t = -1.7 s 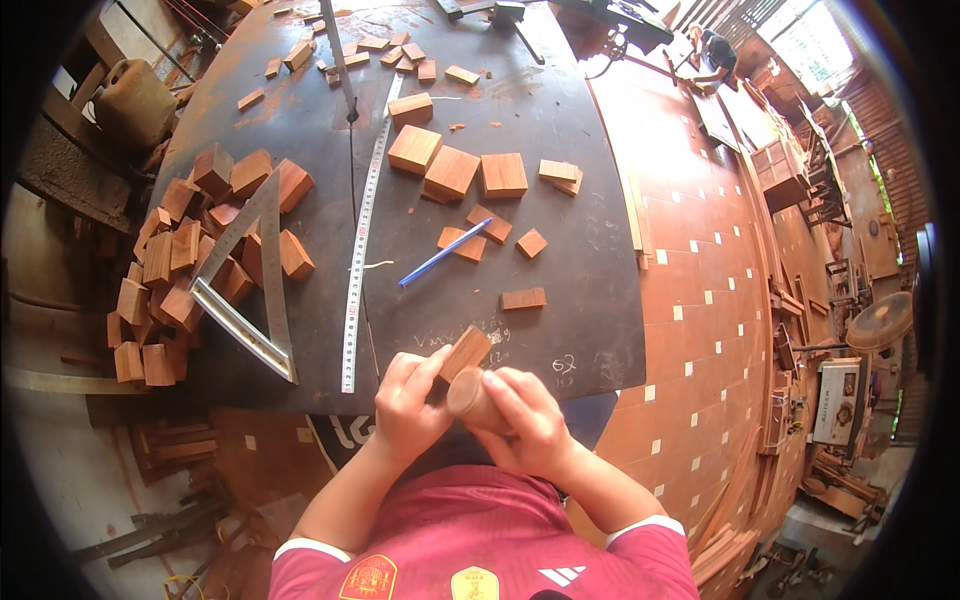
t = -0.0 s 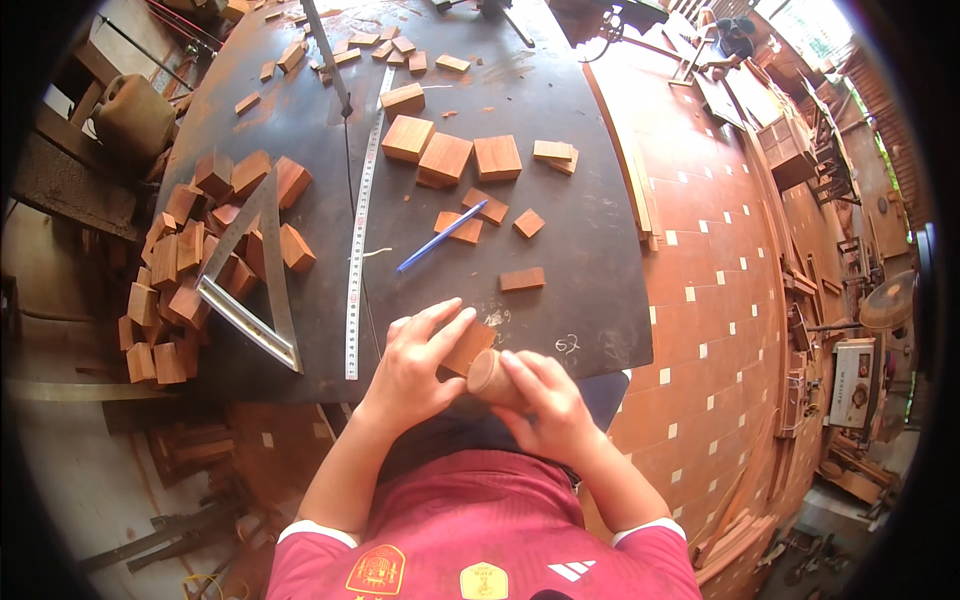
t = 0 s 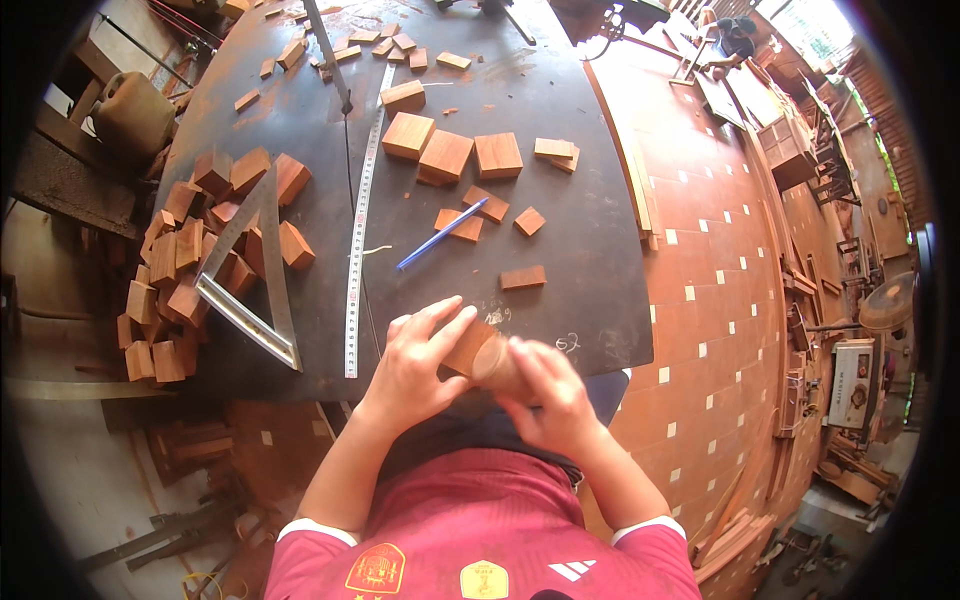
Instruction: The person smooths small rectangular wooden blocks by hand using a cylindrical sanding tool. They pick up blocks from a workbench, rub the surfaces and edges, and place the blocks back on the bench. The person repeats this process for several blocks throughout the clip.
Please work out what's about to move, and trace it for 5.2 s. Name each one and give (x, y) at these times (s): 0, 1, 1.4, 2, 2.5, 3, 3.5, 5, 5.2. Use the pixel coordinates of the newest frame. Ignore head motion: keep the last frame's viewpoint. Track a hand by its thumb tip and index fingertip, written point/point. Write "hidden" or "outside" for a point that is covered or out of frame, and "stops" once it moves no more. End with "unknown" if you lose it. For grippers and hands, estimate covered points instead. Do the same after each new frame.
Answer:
wooden cylinder: (504, 369) (524, 337) (505, 370) (508, 356) (489, 385) (509, 351) (520, 332) (605, 343) (635, 349)
left hand: (471, 380)/(470, 313) (481, 378)/(473, 311) (477, 379)/(472, 313) (471, 375)/(472, 311) (468, 365)/(471, 310) (474, 372)/(473, 308) (470, 370)/(473, 309) (478, 377)/(457, 289) (468, 369)/(448, 284)
right hand: (504, 392)/(514, 335) (523, 367)/(532, 308) (509, 398)/(510, 349) (507, 387)/(513, 335) (499, 411)/(494, 360) (510, 381)/(519, 326) (518, 362)/(530, 305) (585, 362)/(627, 320) (612, 364)/(660, 329)

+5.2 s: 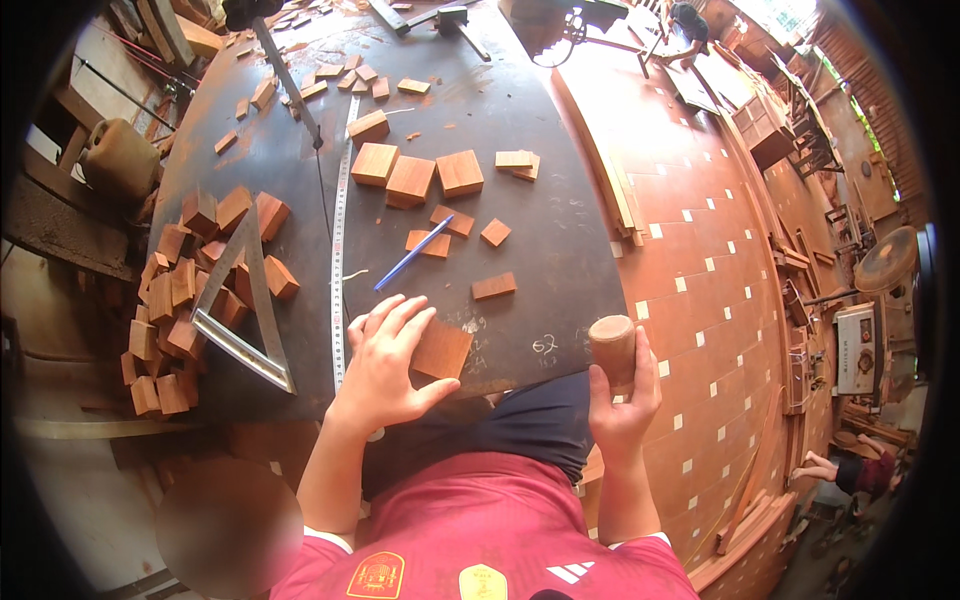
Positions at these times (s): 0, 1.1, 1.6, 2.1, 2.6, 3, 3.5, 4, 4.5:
wooden cylinder: (614, 349) (465, 380) (476, 380) (479, 359) (481, 393) (485, 396) (476, 358) (479, 386) (483, 344)
small rectangular wooden block with a gray face: (441, 348) (432, 371) (442, 374) (445, 375) (452, 373) (455, 375) (449, 369) stops
left hand: (452, 384)/(425, 305) (455, 393)/(428, 336) (465, 398)/(439, 342) (465, 397)/(439, 341) (466, 399)/(441, 343) (469, 396)/(442, 341) stops
right hand: (592, 367)/(636, 327) (468, 415)/(468, 352) (480, 409)/(473, 353) (477, 390)/(481, 329) (477, 415)/(485, 355) (481, 424)/(486, 363) (477, 389)/(477, 327) (487, 414)/(475, 357) (485, 376)/(481, 314)

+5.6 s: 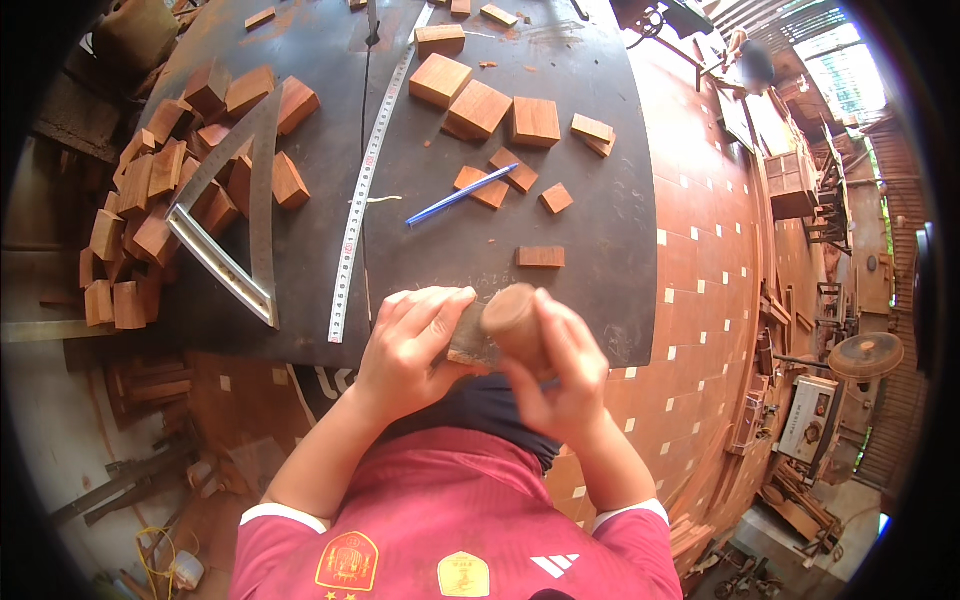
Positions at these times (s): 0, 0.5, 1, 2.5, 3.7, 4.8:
wooden cylinder: (516, 322) (527, 319) (534, 331) (524, 366) (552, 338) (541, 359)
small rectangular wooden block with a gray face: (471, 334) (481, 334) (478, 338) (486, 334) (481, 342) (492, 339)
left hand: (486, 366)/(473, 292) (486, 366)/(478, 295) (487, 377)/(479, 302) (475, 361)/(485, 298) (498, 360)/(485, 318) (494, 350)/(493, 325)
right hand: (502, 368)/(527, 300) (515, 353)/(544, 287) (517, 362)/(553, 298) (520, 403)/(526, 331) (532, 370)/(575, 303) (514, 379)/(570, 326)

